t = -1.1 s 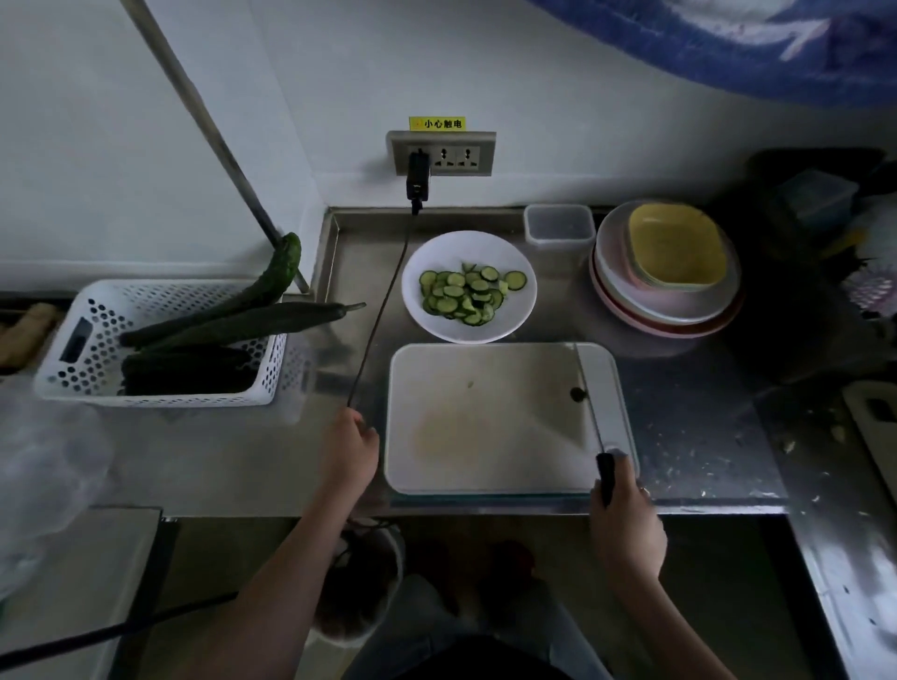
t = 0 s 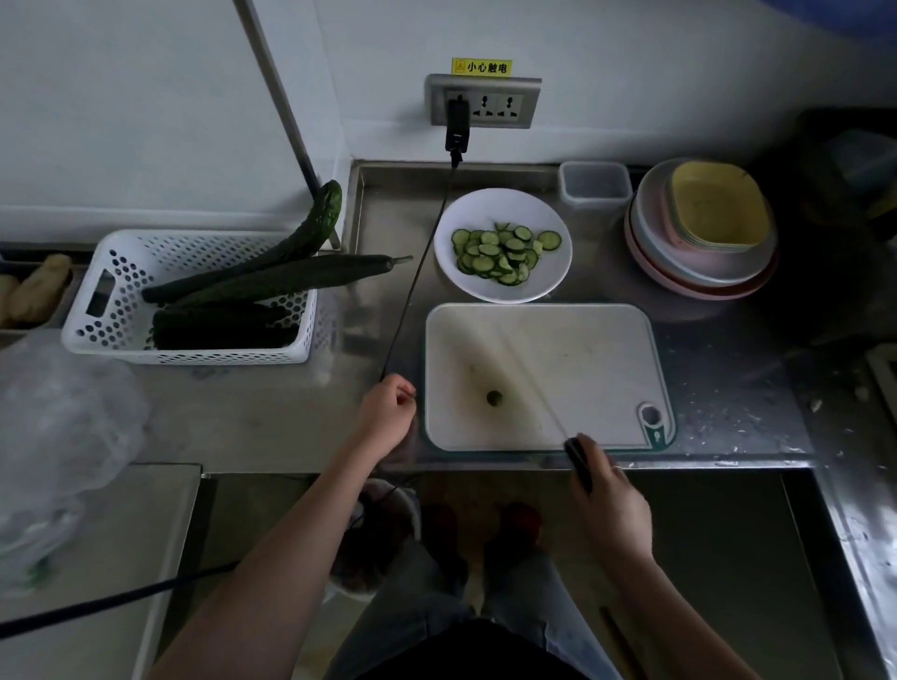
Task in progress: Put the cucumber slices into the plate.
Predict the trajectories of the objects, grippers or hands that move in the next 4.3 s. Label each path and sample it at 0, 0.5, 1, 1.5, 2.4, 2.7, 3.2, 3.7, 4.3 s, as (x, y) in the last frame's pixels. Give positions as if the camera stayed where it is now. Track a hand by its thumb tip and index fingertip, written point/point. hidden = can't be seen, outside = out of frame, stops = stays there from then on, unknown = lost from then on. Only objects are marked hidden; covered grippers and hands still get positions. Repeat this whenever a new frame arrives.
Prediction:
black-handled cleaver: (548, 409) (537, 432) (642, 389) (648, 392) (641, 395) stops
left hand: (407, 397)/(414, 393) (428, 410)/(417, 398) (424, 423)/(415, 403) (424, 422)/(409, 400) (390, 390)/(392, 367) (391, 388)/(393, 369) (430, 390)/(459, 343) (443, 432)/(489, 414) (431, 461)/(459, 444)
right hand: (571, 468)/(576, 437) (548, 507)/(558, 474) (637, 422)/(648, 411) (642, 420)/(679, 382) (498, 383)/(488, 343) (493, 457)/(471, 420) (553, 446)/(575, 402) (500, 554)/(477, 524) (529, 602)/(508, 576)

